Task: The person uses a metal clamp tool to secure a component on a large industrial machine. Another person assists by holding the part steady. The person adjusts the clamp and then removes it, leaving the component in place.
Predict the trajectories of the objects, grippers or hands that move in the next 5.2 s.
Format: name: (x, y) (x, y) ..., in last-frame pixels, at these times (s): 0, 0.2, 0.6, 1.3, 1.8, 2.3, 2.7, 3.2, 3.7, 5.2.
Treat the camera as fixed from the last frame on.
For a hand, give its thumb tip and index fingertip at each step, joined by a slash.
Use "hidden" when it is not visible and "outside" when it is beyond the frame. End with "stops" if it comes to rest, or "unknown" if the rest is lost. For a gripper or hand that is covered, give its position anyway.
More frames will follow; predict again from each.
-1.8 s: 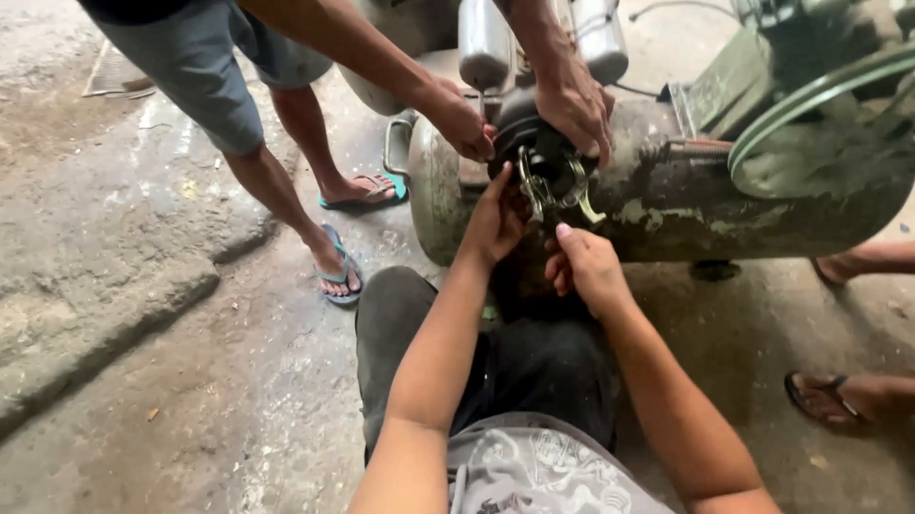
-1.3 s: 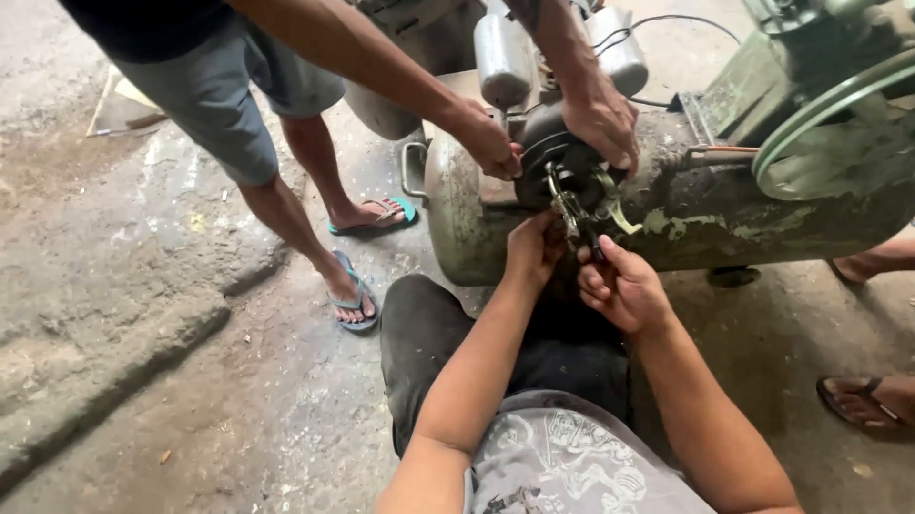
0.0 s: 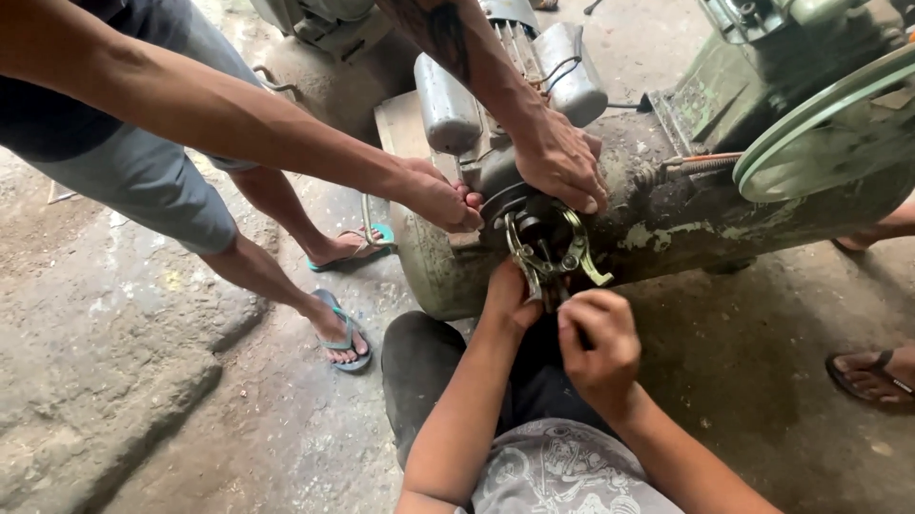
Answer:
left hand: (535, 237)/(550, 242) (535, 241)/(549, 248) (523, 245)/(537, 250) (567, 276)/(553, 250) (517, 246)/(532, 263) (506, 231)/(528, 242) (507, 233)/(513, 239) (491, 239)/(507, 253) (521, 269)/(531, 268) (525, 258)/(519, 259)
right hand: (561, 308)/(559, 307) (584, 300)/(559, 316) (553, 308)/(566, 290) (559, 293)/(557, 306) (565, 300)/(534, 302) (563, 286)/(566, 304) (559, 298)/(562, 306) (546, 289)/(556, 298) (551, 295)/(551, 299) (568, 303)/(560, 318)

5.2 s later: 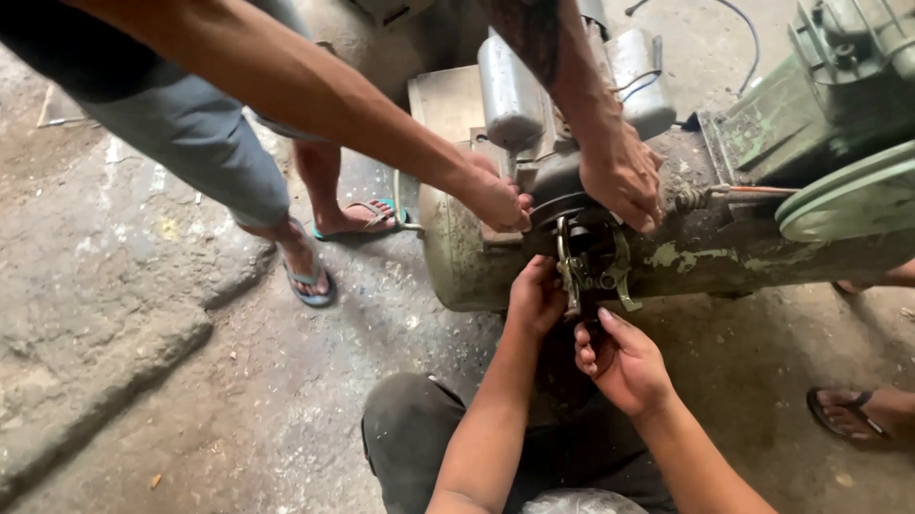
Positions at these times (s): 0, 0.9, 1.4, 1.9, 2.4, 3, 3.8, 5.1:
brass-colored three-jaw gear puller: (589, 280) (590, 275) (591, 275) (603, 282) (609, 274) (600, 288) (626, 301) (600, 315)
left hand: (557, 258)/(552, 259) (562, 269)/(565, 265) (559, 265)/(565, 265) (538, 266)/(541, 261) (608, 278)/(612, 262) (572, 269)/(583, 249) (621, 318)/(637, 262) (574, 258)/(576, 274)
right hand: (605, 311)/(594, 325) (596, 307)/(598, 325) (594, 300)/(592, 320) (615, 294)/(613, 320) (633, 323)/(632, 303) (606, 305)/(619, 294) (607, 327)/(620, 316) (646, 336)/(632, 336)

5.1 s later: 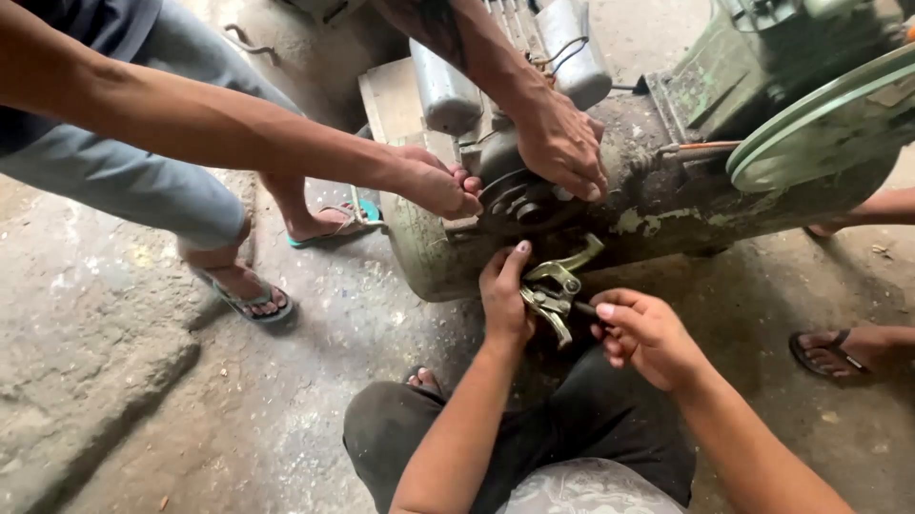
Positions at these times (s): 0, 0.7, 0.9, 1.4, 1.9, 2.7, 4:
brass-colored three-jaw gear puller: (558, 293) (548, 324) (548, 328) (539, 332) (542, 333) (547, 321) (623, 408)
left hand: (525, 239)/(531, 254) (553, 265)/(542, 290) (556, 267)/(545, 292) (547, 267)/(536, 296) (554, 269)/(544, 299) (552, 318)/(534, 297) (650, 398)/(660, 391)
right hand: (604, 307)/(592, 309) (566, 338)/(548, 343) (540, 363)/(537, 334) (544, 348)/(536, 359) (525, 365)/(529, 347) (561, 344)/(557, 330) (611, 429)/(581, 389)

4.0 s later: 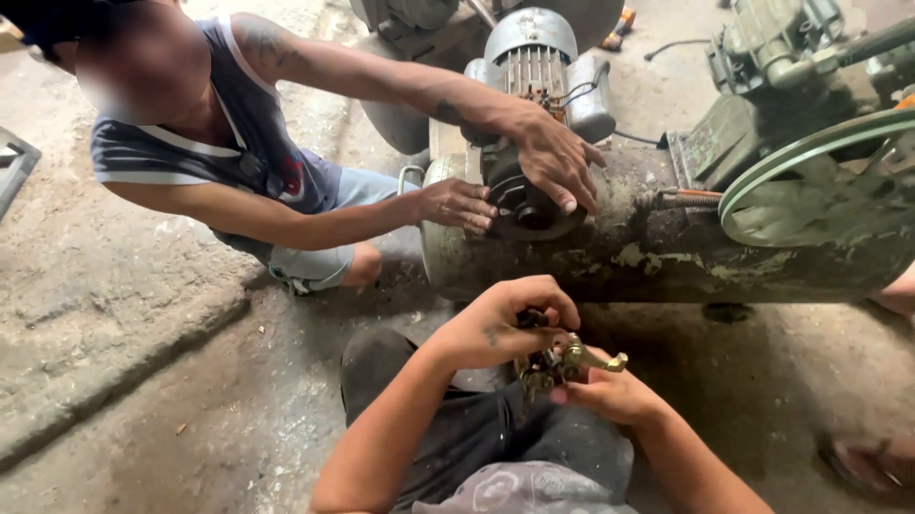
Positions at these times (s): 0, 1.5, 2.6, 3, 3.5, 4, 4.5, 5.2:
brass-colored three-jaw gear puller: (558, 361) (539, 334) (566, 330) (559, 319) (579, 296) (576, 287) (574, 290) (569, 304)
left hand: (566, 335)/(572, 327) (540, 355)/(541, 332) (549, 300)/(560, 299) (549, 271)/(541, 278) (614, 239)/(604, 230) (599, 244)/(594, 232) (588, 245)/(583, 233) (589, 255)/(582, 248)
right hand: (552, 392)/(539, 361) (557, 334)/(562, 354) (588, 335)/(581, 346) (583, 343)/(568, 342) (573, 311)/(565, 308) (570, 314)/(567, 305) (554, 324)/(550, 303) (572, 339)/(557, 327)

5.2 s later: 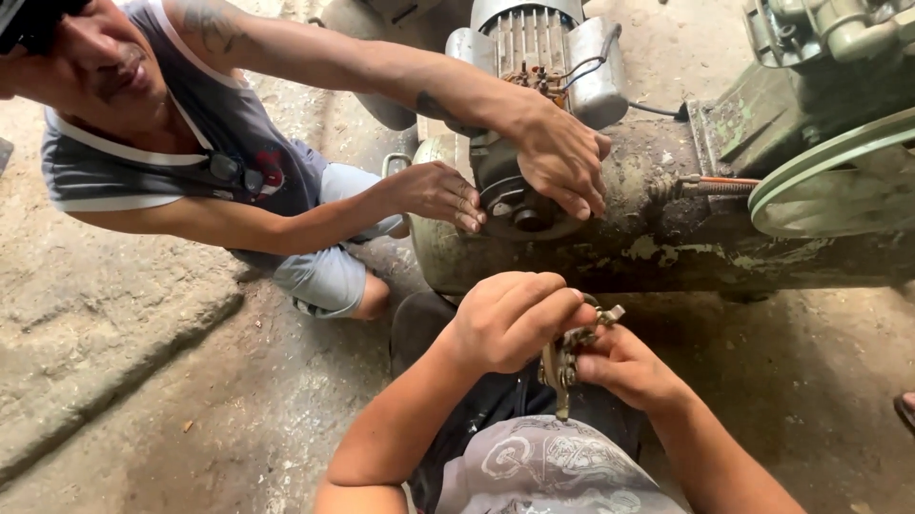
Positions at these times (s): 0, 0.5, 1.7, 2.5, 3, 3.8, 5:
brass-colored three-jaw gear puller: (569, 347) (557, 335) (547, 330) (524, 311) (516, 305) (547, 307) (571, 300)
left hand: (591, 305)/(581, 298) (566, 296)/(559, 285) (542, 264)/(548, 248) (476, 255)/(478, 240) (467, 252)/(469, 237) (522, 252)/(533, 227) (579, 225)/(612, 187)
right hand: (574, 373)/(556, 357) (559, 351)/(543, 367) (561, 336)/(557, 357) (594, 313)/(551, 350) (580, 319)/(549, 339) (576, 347)/(588, 344) (543, 310)/(559, 301)

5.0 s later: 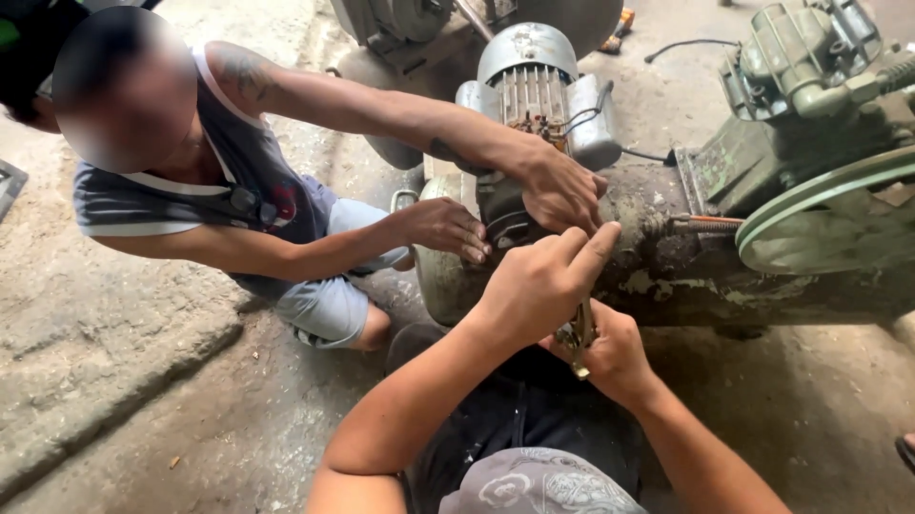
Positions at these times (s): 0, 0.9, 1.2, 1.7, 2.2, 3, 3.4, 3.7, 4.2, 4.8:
brass-colored three-jaw gear puller: (575, 328) (570, 321) (551, 333) (538, 338) (549, 338) (555, 355) (542, 353) (536, 366) (539, 331) (543, 297)
left hand: (583, 256)/(612, 222) (574, 236)/(594, 204) (571, 269)/(598, 237) (540, 273)/(554, 236) (546, 263)/(562, 237) (567, 279)/(575, 253) (535, 270)/(546, 246) (530, 283)/(538, 261) (512, 304)/(512, 299) (524, 279)/(530, 290)
right hand: (548, 339)/(562, 331) (532, 328)/(547, 353) (540, 353)/(518, 357) (556, 348)/(524, 365) (565, 342)/(542, 373) (550, 392)/(538, 358) (581, 381)/(545, 370) (574, 425)/(541, 360) (552, 308)/(563, 298) (555, 281)/(563, 236)

